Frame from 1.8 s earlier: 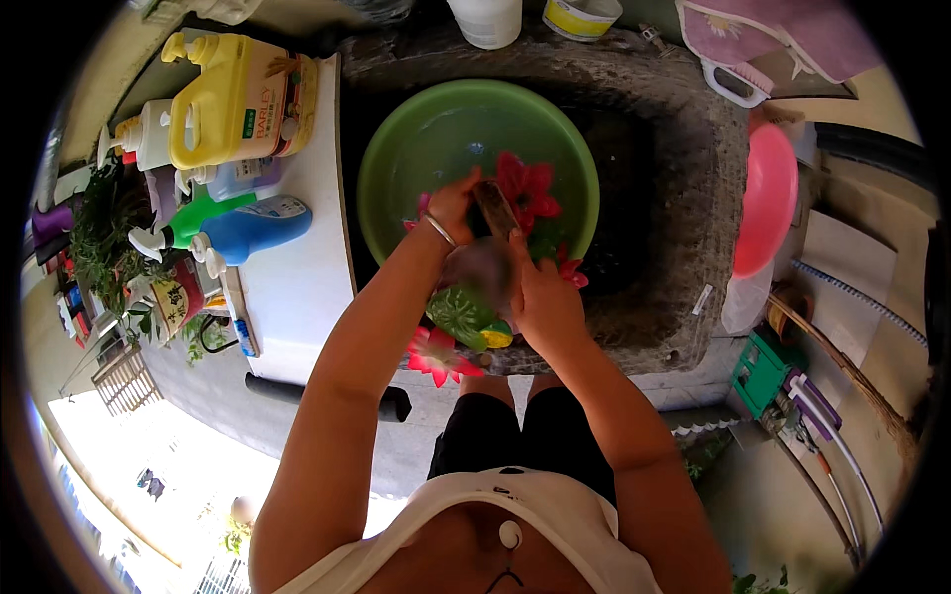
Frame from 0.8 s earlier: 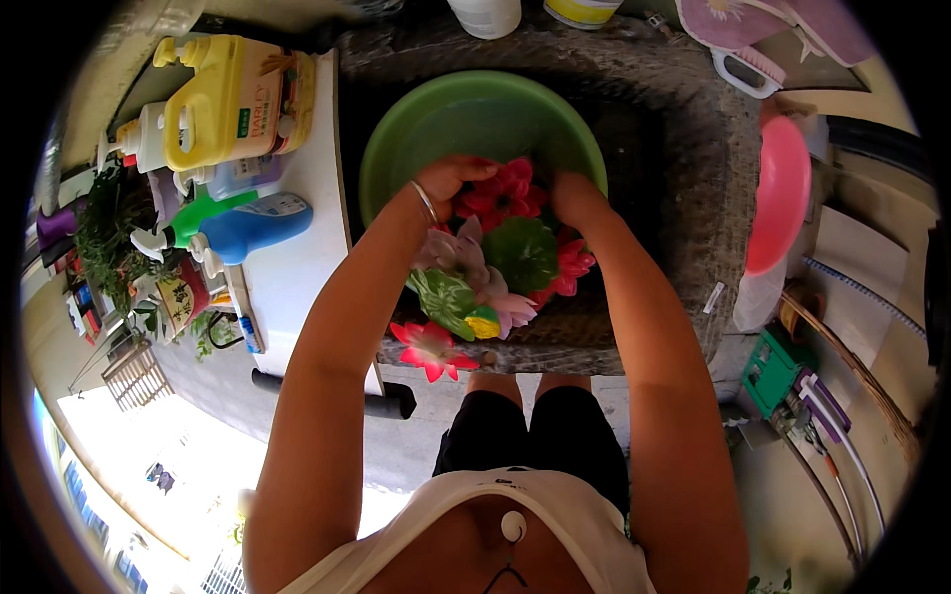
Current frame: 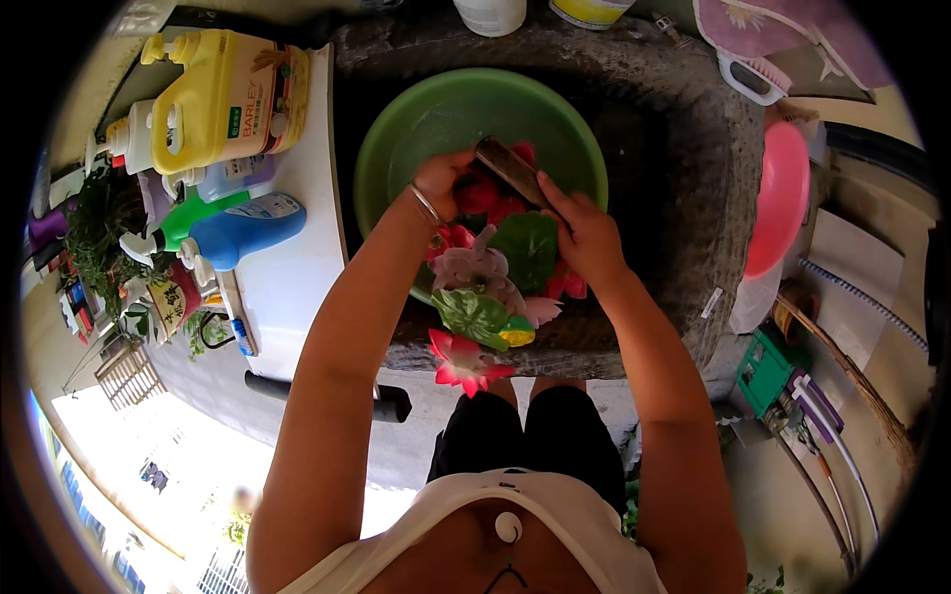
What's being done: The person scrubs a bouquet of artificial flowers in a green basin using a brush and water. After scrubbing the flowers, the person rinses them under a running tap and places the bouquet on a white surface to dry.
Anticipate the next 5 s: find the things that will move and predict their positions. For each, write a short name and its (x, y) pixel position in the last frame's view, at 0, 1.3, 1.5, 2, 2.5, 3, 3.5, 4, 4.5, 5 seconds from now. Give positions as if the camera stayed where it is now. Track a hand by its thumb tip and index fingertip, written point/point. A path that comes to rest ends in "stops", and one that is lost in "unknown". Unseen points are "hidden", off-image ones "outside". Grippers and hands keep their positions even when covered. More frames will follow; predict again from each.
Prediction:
artificial lotus flower bouquet: (498, 267) (500, 256) (508, 256) (510, 257) (518, 260) (511, 265) (513, 262) (508, 265) (505, 264) (511, 234)
wooden scrub brush with dark bristles: (517, 175) (565, 157) (559, 156) (547, 166) (524, 166) (511, 173) (539, 127) (501, 165) (557, 230) (516, 211)
left hand: (478, 147)/(506, 151) (485, 178)/(498, 165) (486, 182)/(501, 167) (486, 183)/(505, 162) (489, 185)/(505, 164) (501, 189)/(517, 164) (479, 201)/(490, 171) (473, 201)/(486, 164) (504, 195)/(515, 176) (455, 164)/(470, 159)
right hand: (550, 222)/(544, 182) (576, 194)/(577, 163) (584, 204)/(589, 160) (582, 195)/(570, 154) (572, 191)/(554, 152) (555, 196)/(536, 157) (566, 159)/(559, 127) (550, 184)/(535, 151) (555, 263)/(558, 231) (507, 245)/(510, 215)

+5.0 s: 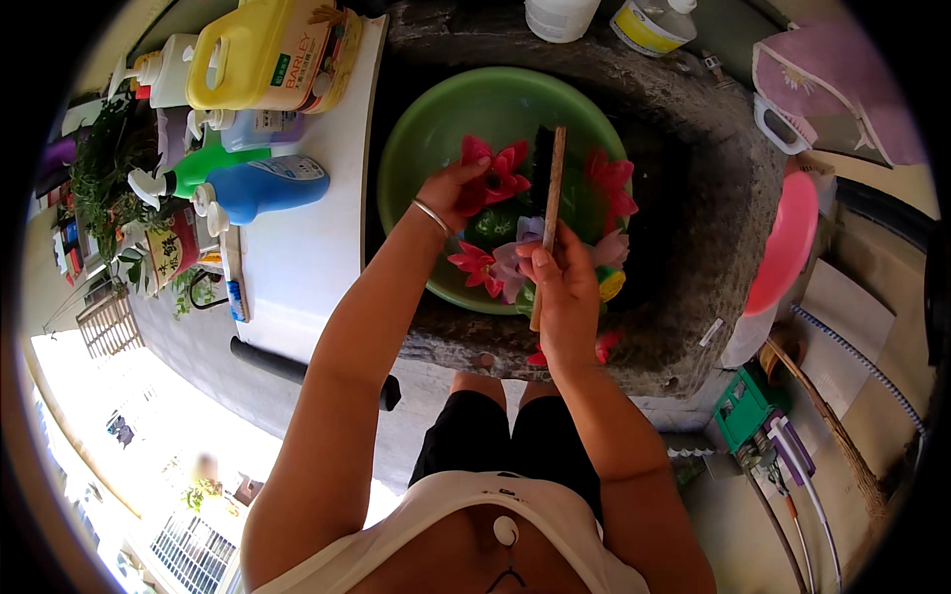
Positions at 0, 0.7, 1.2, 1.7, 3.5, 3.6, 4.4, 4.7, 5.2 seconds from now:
artificial lotus flower bouquet: (532, 238) (539, 238) (567, 210) (572, 206) (569, 214) (568, 213) (565, 210) (562, 215) (555, 213)
wooden scrub brush with dark bristles: (550, 215) (499, 120) (541, 248) (510, 248) (507, 257) (504, 248) (493, 262) (483, 251) (485, 260)
left hand: (489, 160)/(503, 158) (488, 205)/(486, 190) (487, 217)/(476, 188) (498, 228)/(480, 203) (489, 229)/(480, 210) (488, 229)/(481, 210) (475, 226)/(482, 210) (458, 225)/(481, 212) (418, 234)/(490, 210)
right hand: (538, 246)/(541, 218) (530, 142)/(526, 128) (534, 286)/(547, 252) (513, 294)/(521, 256) (500, 294)/(517, 257) (499, 299)/(517, 261) (494, 314)/(505, 276) (501, 314)/(494, 274) (506, 310)/(493, 273)

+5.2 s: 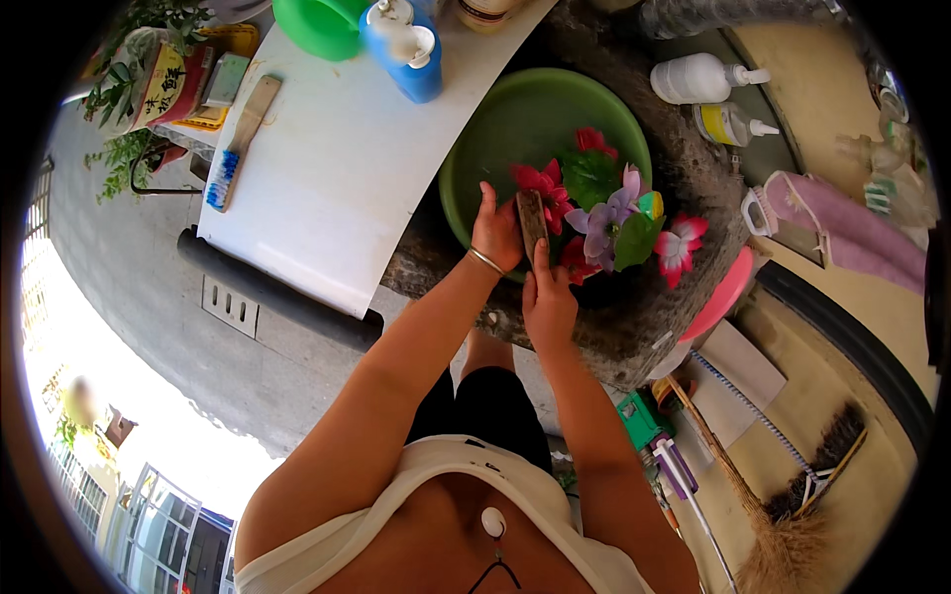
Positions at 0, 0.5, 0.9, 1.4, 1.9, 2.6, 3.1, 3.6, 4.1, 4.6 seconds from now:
artificial lotus flower bouquet: (605, 212) (602, 212) (613, 212) (599, 210) (589, 212) (580, 210) (577, 211) (569, 206) (564, 202) (573, 200)
wooden scrub brush with dark bristles: (533, 227) (526, 227) (538, 201) (556, 281) (551, 281) (595, 242) (598, 232) (557, 296) (541, 271) (528, 276)
left hand: (475, 181)/(541, 188) (473, 180)/(538, 182) (489, 187)/(542, 191) (467, 162)/(529, 160) (520, 172)/(526, 161) (497, 154)/(516, 150) (522, 226)/(522, 216) (528, 176)/(529, 177) (504, 198)/(506, 196) (491, 181)/(510, 177)
right hand: (531, 276)/(542, 241) (526, 271)/(539, 233) (527, 254)/(545, 218) (549, 320)/(568, 289) (546, 318)/(566, 287) (575, 285)/(599, 258) (584, 278)/(605, 250) (576, 327)/(577, 304) (548, 276)/(549, 264) (538, 301)/(538, 276)

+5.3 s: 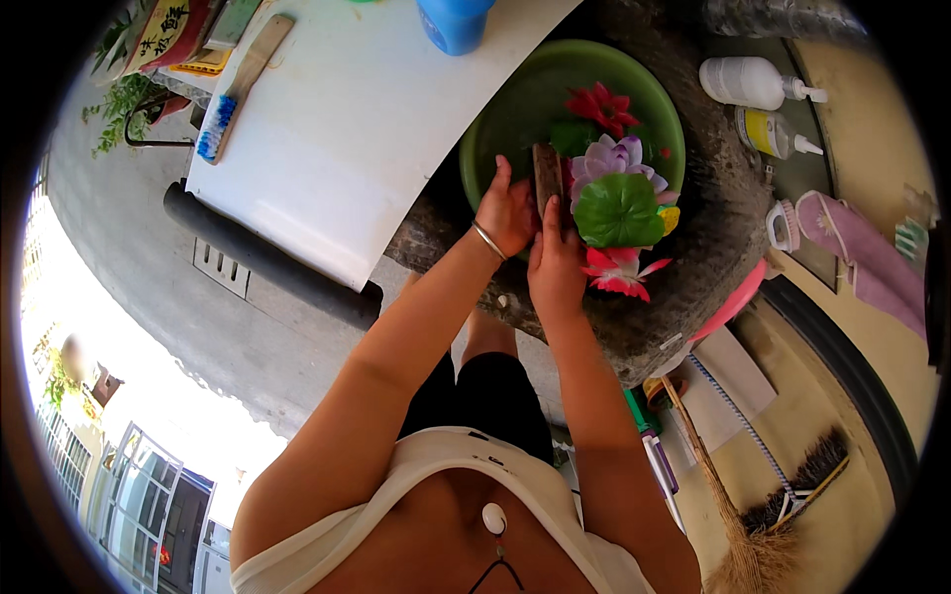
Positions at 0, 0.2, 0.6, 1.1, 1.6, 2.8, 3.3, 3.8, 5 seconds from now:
wooden scrub brush with dark bristles: (547, 181) (531, 206) (555, 179) (533, 216) (582, 220) (578, 209) (572, 247) (619, 210) (565, 193)
left hand: (490, 152)/(549, 165) (479, 150)/(544, 158) (494, 174)/(550, 175) (482, 172)/(542, 175) (493, 163)/(556, 164) (544, 182)/(548, 177) (540, 186)/(549, 179) (539, 116)/(546, 114) (528, 160)/(517, 154)
right hand: (535, 244)/(549, 204) (529, 258)/(542, 217) (534, 242)/(556, 203) (528, 267)/(544, 227) (568, 265)/(592, 229) (573, 255)/(584, 225) (565, 269)/(581, 243) (616, 252)/(621, 223) (548, 235)/(563, 201)

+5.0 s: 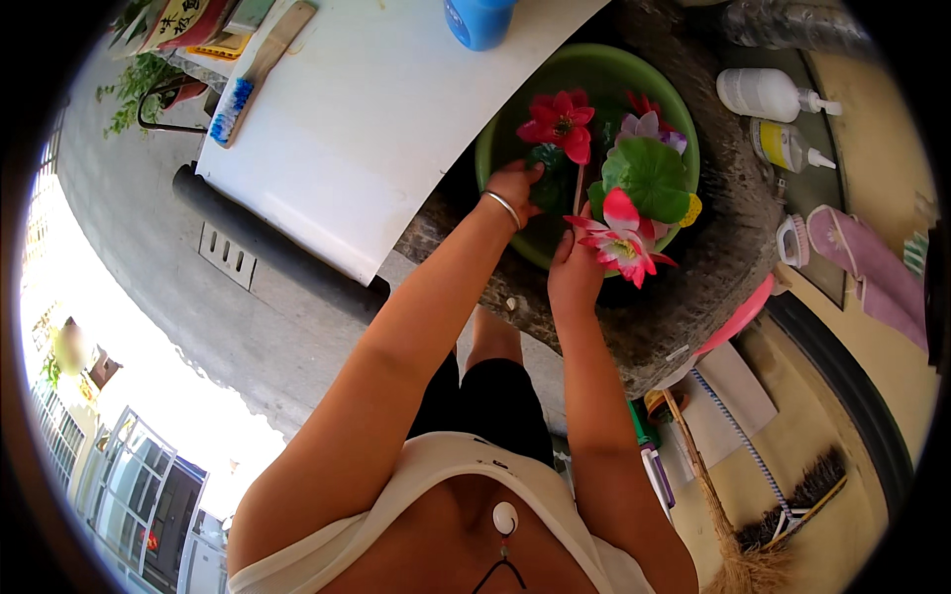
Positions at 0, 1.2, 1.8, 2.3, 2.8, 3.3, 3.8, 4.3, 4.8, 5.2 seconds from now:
artificial lotus flower bouquet: (617, 175) (612, 178) (596, 174) (601, 160) (614, 147) (615, 166) (610, 161) (595, 159) (673, 221) (632, 193)
wooden scrub brush with dark bristles: (578, 196) (554, 221) (631, 249) (603, 257) (624, 284) (604, 276) (615, 281) (628, 282) (622, 291) (609, 280)
left hand: (541, 162)/(530, 157) (525, 141)/(543, 148) (544, 216)/(539, 194) (564, 164)/(567, 162) (578, 139)/(580, 139) (572, 155)/(591, 153) (555, 152)/(577, 156) (538, 148)/(552, 148) (626, 246)/(647, 222) (594, 192)/(588, 182)
right hand: (559, 238)/(575, 204) (558, 276)/(573, 238) (627, 270)/(634, 249) (600, 277)/(603, 257) (603, 320)/(623, 293) (584, 315)/(610, 285) (594, 319)/(621, 290) (604, 322)/(632, 293) (598, 333)/(625, 303) (582, 331)/(619, 295)

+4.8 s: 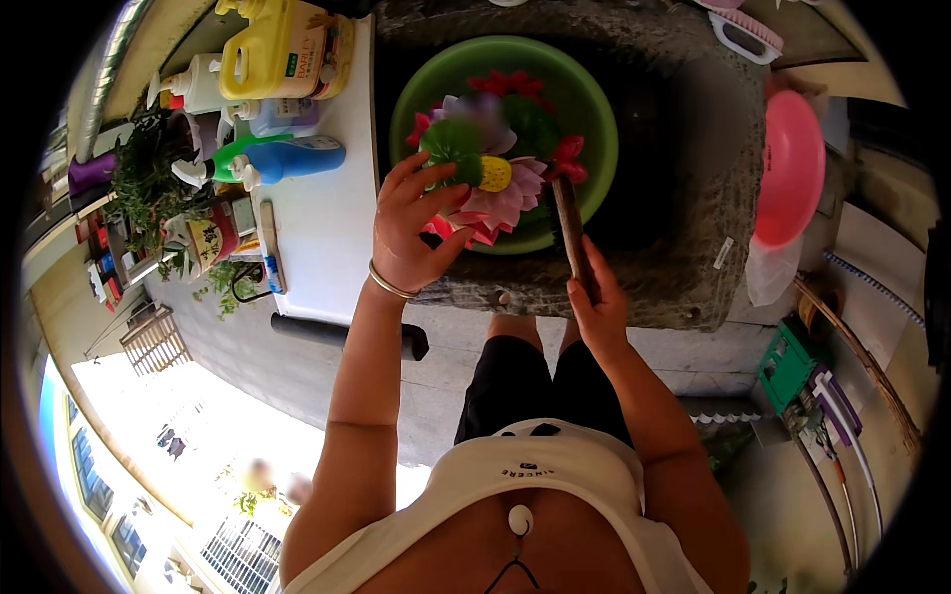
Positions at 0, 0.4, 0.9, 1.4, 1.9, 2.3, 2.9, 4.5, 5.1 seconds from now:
artificial lotus flower bouquet: (490, 157) (488, 156) (487, 155) (486, 156) (484, 153) (488, 152) (488, 157) (481, 163) (476, 172)
wooden scrub brush with dark bristles: (571, 233) (522, 236) (476, 189) (489, 187) (518, 214) (599, 173) (592, 186) (554, 206) (589, 180)
left hand: (460, 213)/(454, 185) (444, 187)/(444, 182) (451, 192)/(455, 185) (451, 194)/(456, 188) (449, 193)/(448, 181) (416, 182)/(413, 170) (455, 210)/(454, 174) (504, 208)/(507, 141) (463, 207)/(477, 198)
right hand: (570, 285)/(584, 241) (529, 293)/(539, 243) (495, 260)/(498, 209) (501, 250)/(509, 198) (527, 271)/(538, 222) (589, 212)/(607, 179) (586, 224)/(603, 189) (547, 200)/(553, 192) (582, 215)/(594, 184)

